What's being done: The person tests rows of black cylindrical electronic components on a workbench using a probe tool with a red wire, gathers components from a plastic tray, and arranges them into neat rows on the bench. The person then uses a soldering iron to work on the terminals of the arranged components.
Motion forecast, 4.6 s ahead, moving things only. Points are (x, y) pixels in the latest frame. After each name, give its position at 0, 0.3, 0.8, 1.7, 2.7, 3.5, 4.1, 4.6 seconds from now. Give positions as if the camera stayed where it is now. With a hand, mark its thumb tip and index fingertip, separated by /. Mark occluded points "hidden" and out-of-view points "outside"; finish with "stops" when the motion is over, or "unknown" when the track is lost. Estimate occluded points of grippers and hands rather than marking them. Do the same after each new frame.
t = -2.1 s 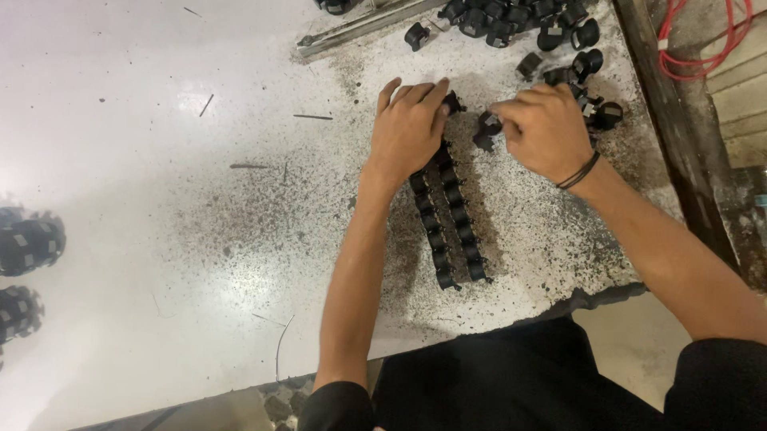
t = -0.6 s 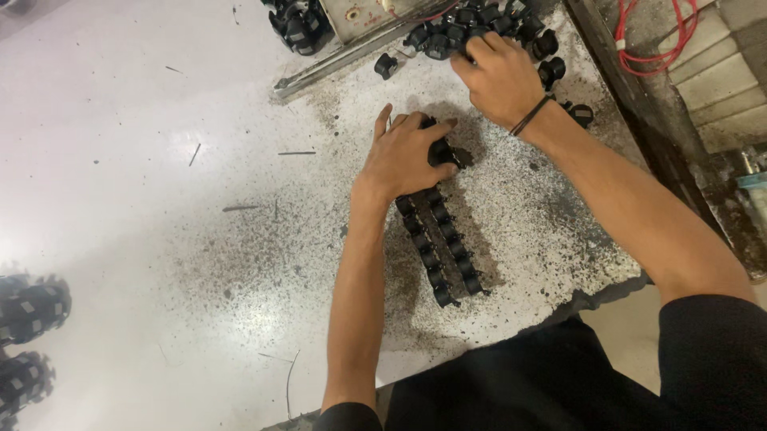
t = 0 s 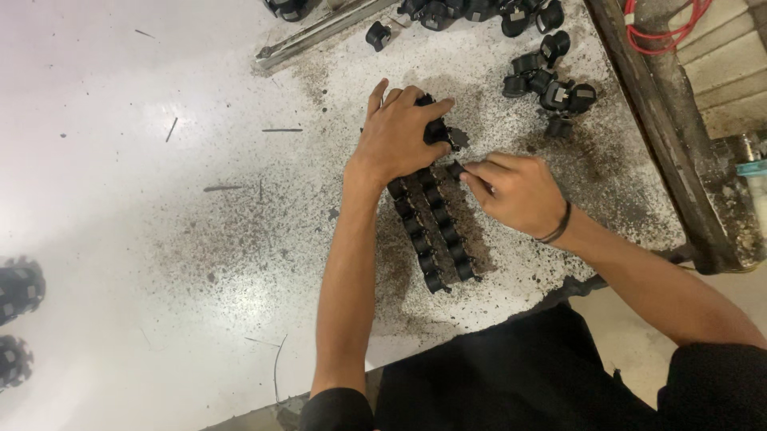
black cylindrical coil: hidden hidden hidden (459, 179) (466, 200) (462, 181) stops
left hand: (445, 154)/(452, 105) (446, 153)/(453, 104) (446, 152)/(453, 105) (453, 172)/(450, 107) (460, 191)/(454, 87) (467, 210)/(468, 203) (475, 225)/(476, 218) (474, 231)/(478, 222)
right hand: (467, 172)/(471, 169) (465, 174)/(477, 166) (461, 169)/(473, 168) (512, 99)/(501, 84) (522, 101)/(515, 81) (513, 212)/(512, 204) (535, 124)/(533, 111) (497, 239)/(501, 232)

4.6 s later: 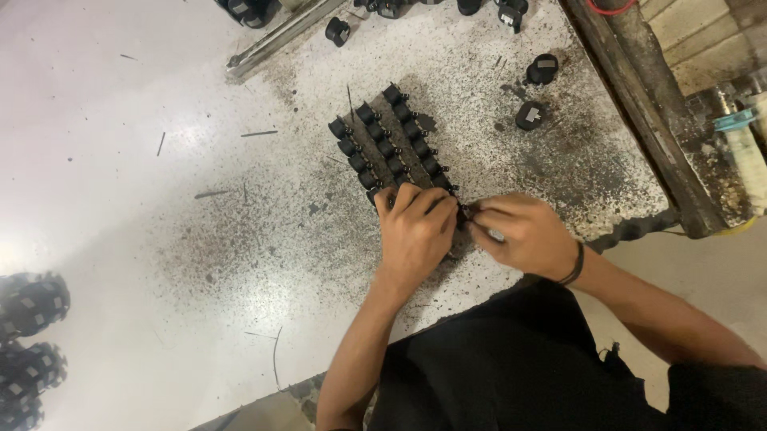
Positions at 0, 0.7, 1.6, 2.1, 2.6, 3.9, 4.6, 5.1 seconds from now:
black cylindrical coil: (530, 115) (471, 239) stops
black cylindrical coil: (542, 69) (542, 69) (464, 104) (423, 67) (425, 79) hidden hidden hidden
black cylindrical coil: hidden hidden hidden hidden hidden (481, 75) (454, 133) (453, 133)
left hand: (451, 213)/(452, 203) (458, 231)/(463, 223) (437, 186)/(434, 177) (394, 100)/(396, 75) (418, 80)/(424, 61) (446, 127)/(447, 75) (447, 125)/(446, 80) (460, 141)/(444, 62)
right hand: (476, 219)/(478, 211) (482, 257)/(491, 251) (481, 108)/(460, 93) (436, 15)/outside (450, 105)/(458, 99) (485, 73)/(484, 50) (465, 132)/(486, 134) (499, 104)/(508, 79)

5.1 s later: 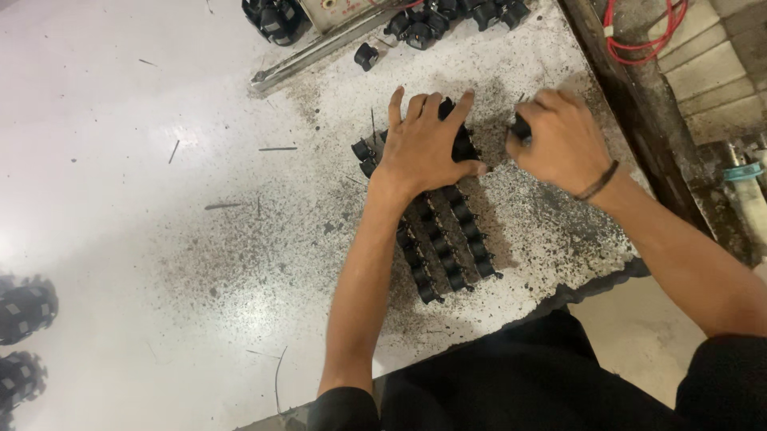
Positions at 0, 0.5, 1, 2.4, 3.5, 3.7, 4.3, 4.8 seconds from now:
black cylindrical coil: (521, 126) (480, 182) stops
black cylindrical coil: hidden hidden hidden (511, 110) (491, 198) (490, 201) hidden hidden
black cylindrical coil: hidden hidden hidden hidden hidden (512, 105) (498, 226) hidden
left hand: (478, 171)/(467, 95) (474, 174)/(464, 104) (401, 88)/(373, 29) (470, 156)/(451, 84) (477, 194)/(481, 188) (479, 194)/(481, 188) (488, 209)/(490, 204) (494, 233)/(497, 225)
right hand: (515, 137)/(525, 115) (489, 183)/(502, 179) (449, 53)/outside (520, 125)/(513, 120) (505, 180)/(508, 179) (519, 133)/(503, 119) (512, 234)/(517, 228) (534, 146)/(549, 130)

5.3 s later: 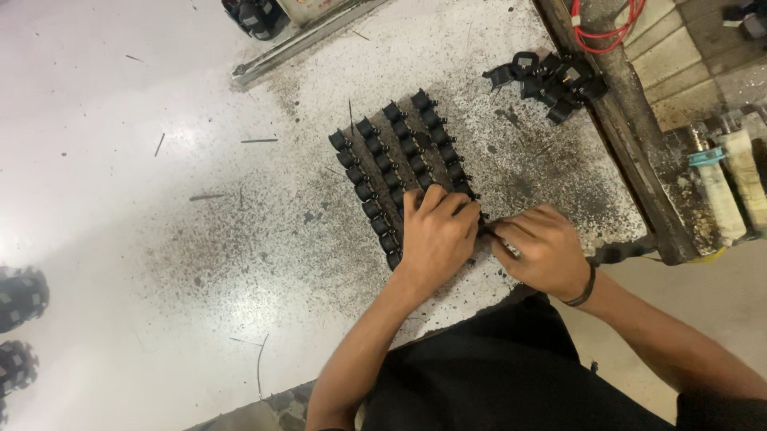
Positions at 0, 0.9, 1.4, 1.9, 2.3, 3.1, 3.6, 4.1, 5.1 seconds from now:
black cylindrical coil: (499, 77) (493, 261) (491, 253) (489, 244) stops
black cylindrical coil: hidden hidden hidden hidden (521, 85) (503, 95) (479, 98) (448, 90) (448, 90)
left hand: (470, 220)/(476, 211) (478, 240)/(481, 231) (486, 254)/(485, 246) (478, 211)/(471, 198) (414, 106)/(416, 88) (419, 107)/(420, 84) (421, 108)/(422, 84) (422, 106)/(425, 79) (458, 117)/(468, 83)
right hand: (490, 237)/(499, 231) (503, 266)/(508, 251) (540, 120)/(544, 93) (525, 109)/(527, 81) (498, 262)/(505, 244) (497, 96)/(504, 85) (480, 102)/(486, 89) (473, 91)/(479, 74) (521, 105)/(511, 87)

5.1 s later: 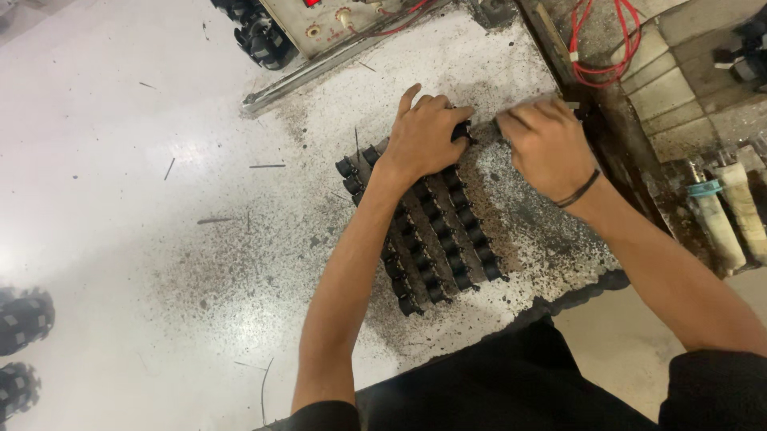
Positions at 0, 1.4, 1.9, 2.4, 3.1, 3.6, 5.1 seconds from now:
black cylindrical coil: hidden (567, 140) (518, 181) (491, 194) hidden hidden hidden
black cylindrical coil: hidden hidden (591, 127) (591, 127) (530, 199) (496, 211) hidden
left hand: (461, 144)/(471, 112) (471, 164)/(475, 117) (477, 183)/(483, 171) (473, 180)/(479, 177) (484, 199)/(486, 191) (483, 199)/(486, 191) (491, 220)/(495, 215)
right hand: (523, 134)/(513, 118) (562, 169)/(550, 147) (540, 200)/(525, 176) (503, 198)/(508, 191) (533, 211)/(538, 200) (560, 188)/(556, 171) (605, 154)/(612, 129)

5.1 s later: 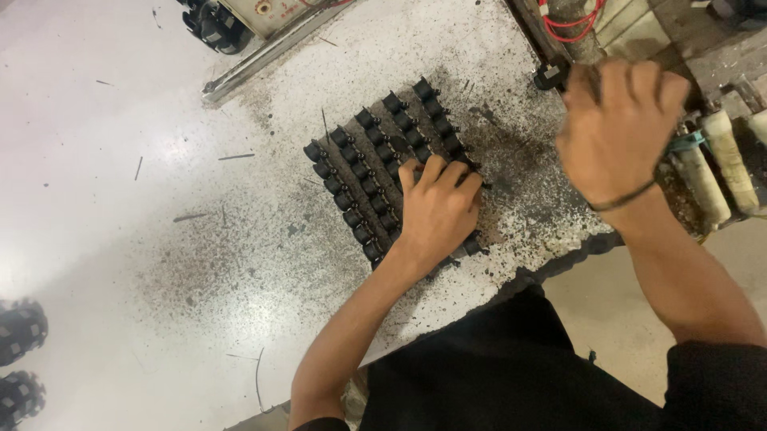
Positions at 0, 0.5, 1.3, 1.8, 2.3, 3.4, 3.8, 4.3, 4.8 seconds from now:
black cylindrical coil: (551, 75) (502, 208) (483, 194) (483, 190) (484, 190) hidden hidden hidden hidden
thin solder wire: hidden hidden hidden hidden hidden hidden hidden (419, 268) (359, 336)
left hand: (470, 192)/(473, 186) (471, 192)/(474, 189) (420, 88)/(419, 77) (408, 82)/(406, 63) (401, 91)/(403, 65) (268, 397)/(220, 422) (301, 409)/(300, 401) (328, 380)/(333, 380) (251, 418)/(255, 418)
right hand: (584, 112)/(591, 84) (514, 206)/(523, 195) (499, 212)/(481, 188) (499, 209)/(485, 183) (500, 212)/(496, 194) (419, 314)/(419, 306) (292, 414)/(258, 424) (360, 345)/(336, 337) (401, 333)/(378, 321)

